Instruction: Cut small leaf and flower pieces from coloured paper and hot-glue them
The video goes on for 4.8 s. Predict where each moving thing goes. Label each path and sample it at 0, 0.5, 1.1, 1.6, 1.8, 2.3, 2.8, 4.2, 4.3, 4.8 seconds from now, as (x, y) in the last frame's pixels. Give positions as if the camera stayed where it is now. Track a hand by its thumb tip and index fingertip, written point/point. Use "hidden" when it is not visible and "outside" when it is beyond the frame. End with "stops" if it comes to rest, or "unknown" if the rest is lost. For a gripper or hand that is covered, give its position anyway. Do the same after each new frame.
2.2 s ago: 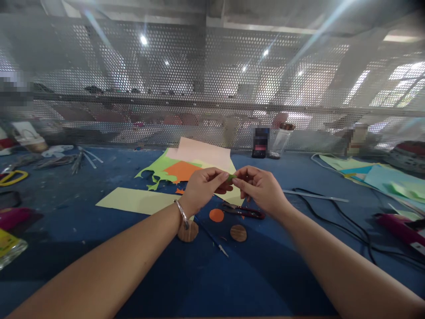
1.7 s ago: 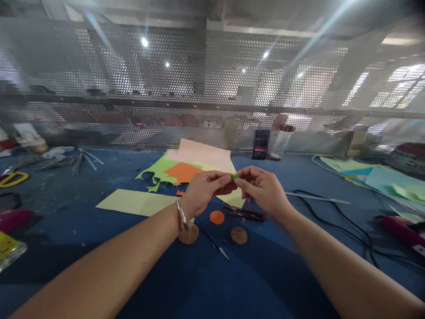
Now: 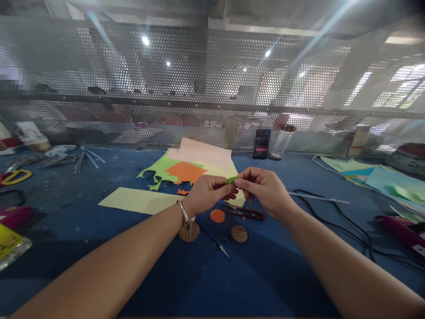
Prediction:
small green paper piece: (232, 180) (234, 180) (233, 179) (235, 178) (235, 178) (234, 177) (234, 177) (228, 231) stops
small orange paper circle: (218, 216) (218, 216) (218, 216) (218, 216) (218, 216) (218, 216) (218, 216) (221, 216) (219, 214) (225, 189)
left hand: (241, 187)/(237, 193) (237, 184)/(236, 191) (238, 185)/(232, 188) (236, 178)/(234, 174) (235, 178)/(234, 174) (235, 177)/(231, 175) (235, 177)/(228, 178) (221, 220)/(218, 212) (220, 216)/(219, 208) (230, 192)/(228, 189)
right hand: (234, 181)/(237, 183) (234, 183)/(239, 186) (234, 179)/(240, 188) (232, 182)/(237, 186) (231, 182)/(236, 185) (233, 181)/(236, 184) (233, 180)/(235, 183) (235, 227)/(241, 233) (232, 225)/(241, 227) (232, 195)/(230, 196)

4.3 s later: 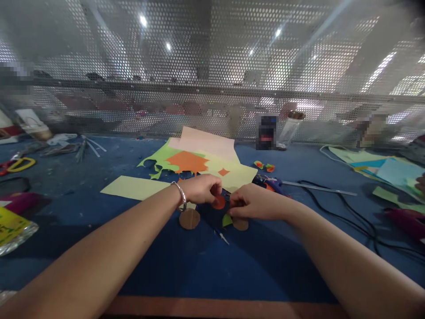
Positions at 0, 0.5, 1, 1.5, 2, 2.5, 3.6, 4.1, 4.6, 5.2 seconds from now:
small orange paper circle: (218, 203) (225, 178) (228, 178) (229, 173) (230, 174) (228, 176) (228, 177) (228, 171) (233, 170) (232, 170)
left hand: (220, 206)/(219, 197) (230, 181)/(228, 178) (236, 180)/(232, 178) (237, 174)/(232, 177) (234, 176)/(232, 177) (228, 181)/(227, 182) (231, 180)/(230, 177) (230, 170)/(229, 171) (238, 176)/(236, 172) (236, 175)/(234, 174)
right hand: (231, 214)/(240, 216) (232, 185)/(230, 186) (236, 179)/(236, 182) (236, 176)/(238, 178) (235, 177)/(237, 179) (233, 181)/(234, 183) (243, 180)/(242, 182) (236, 177)/(232, 178) (238, 172)/(239, 174) (236, 173)/(237, 173)

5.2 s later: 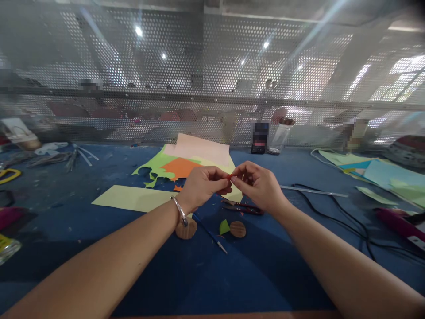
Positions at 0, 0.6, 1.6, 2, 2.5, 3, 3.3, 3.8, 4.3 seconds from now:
small green paper piece: (224, 227) (224, 227) (224, 227) (224, 227) (224, 227) (223, 226) (210, 211) (209, 209) (209, 206)
small orange paper circle: (229, 177) (228, 179) (229, 181) (230, 181) (231, 180) (231, 181) (225, 200) (217, 218) (214, 215)
left hand: (233, 182)/(231, 181) (232, 182)/(229, 183) (239, 186)/(228, 192) (233, 184)/(232, 185) (234, 180)/(229, 178) (226, 225)/(225, 222) (211, 206)/(212, 205) (204, 178)/(206, 180) (206, 213)/(208, 206)
right hand: (233, 180)/(234, 180) (230, 181)/(233, 180) (233, 181)/(235, 184) (234, 183)/(235, 184) (235, 183)/(235, 183) (238, 183)/(238, 184) (233, 200)/(231, 202) (229, 211)/(227, 214) (218, 214)/(222, 214)

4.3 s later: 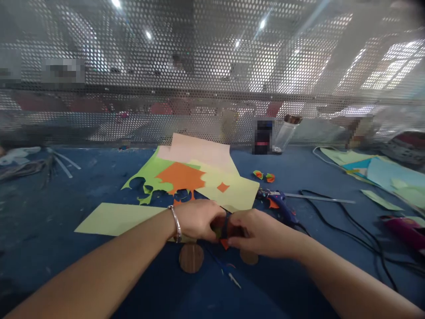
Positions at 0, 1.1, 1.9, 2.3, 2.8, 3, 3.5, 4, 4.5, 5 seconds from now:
small green paper piece: (218, 231) (226, 220) (224, 208) (229, 213) (231, 209) (231, 208) (228, 207) (230, 208) (222, 200) (224, 196)
small orange paper circle: (224, 243) (231, 215) (226, 215) (231, 217) (233, 216) (233, 216) (228, 214) (227, 214) (220, 205) (221, 203)
left hand: (216, 243)/(218, 234) (225, 226)/(231, 217) (223, 213)/(221, 206) (232, 217)/(222, 206) (236, 212)/(223, 206) (236, 212)/(220, 201) (231, 214)/(216, 201) (236, 214)/(225, 202) (229, 204)/(223, 201) (227, 204)/(222, 199)
right hand: (230, 243)/(234, 243) (239, 220)/(238, 222) (231, 215)/(232, 213) (231, 215)/(234, 215) (232, 213)/(237, 216) (234, 211)/(238, 216) (235, 212)/(237, 216) (237, 207)/(241, 217) (260, 192)/(263, 197) (282, 210)/(295, 209)

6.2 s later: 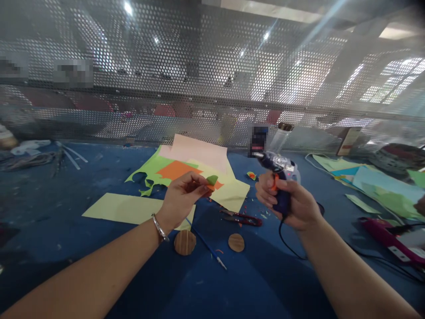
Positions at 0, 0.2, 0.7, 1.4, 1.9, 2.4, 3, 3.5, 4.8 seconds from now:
small green paper piece: (212, 180) (212, 179) (213, 182) (214, 183) (213, 182) (212, 180) (215, 188) (221, 199) (225, 207)
small orange paper circle: (210, 188) (210, 187) (211, 190) (212, 191) (211, 189) (210, 188) (213, 196) (219, 206) hidden
blue hot glue gun: (279, 170) (260, 181) (256, 187) (256, 188) (257, 188) (260, 181) (257, 195) hidden hidden
left hand: (213, 187)/(206, 185) (213, 186)/(205, 186) (214, 189)/(207, 187) (214, 189)/(209, 188) (213, 188)/(208, 188) (215, 186)/(207, 179) (216, 195)/(211, 189) (226, 203)/(218, 197) (230, 213)/(224, 206)
right hand: (272, 182)/(272, 190) (252, 192)/(258, 202) (248, 199)/(246, 200) (250, 199)/(247, 203) (249, 198)/(247, 201) (250, 190)/(265, 206) (253, 192)/(273, 205) (227, 205)/(226, 201) (228, 206)/(226, 209)

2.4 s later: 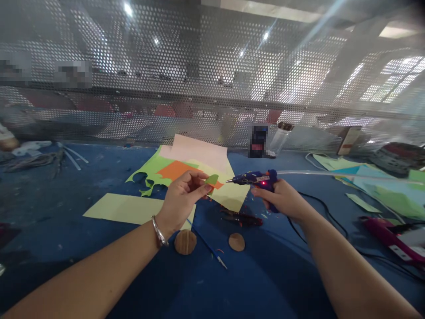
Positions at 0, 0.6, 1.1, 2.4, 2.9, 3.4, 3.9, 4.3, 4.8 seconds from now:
small green paper piece: (212, 180) (216, 188) (221, 199) (225, 206) (224, 197) (225, 199) (225, 207) (226, 203) (228, 202)
small orange paper circle: (210, 188) (214, 196) (219, 206) hidden hidden hidden hidden hidden hidden
blue hot glue gun: (260, 181) (257, 195) hidden hidden hidden hidden hidden hidden hidden
left hand: (215, 186)/(208, 179) (217, 195)/(211, 189) (227, 202)/(218, 197) (231, 213)/(224, 206) (227, 201)/(221, 198) (226, 202)/(224, 199) (228, 206)/(225, 209) (227, 210)/(223, 210) (227, 198)/(223, 204)
right hand: (250, 190)/(265, 205) (254, 192)/(273, 205) (227, 205)/(226, 201) (228, 206)/(227, 209) (231, 202)/(226, 202) (230, 204)/(224, 204) (229, 207)/(231, 211) (231, 205)/(234, 209) (234, 204)/(234, 208)

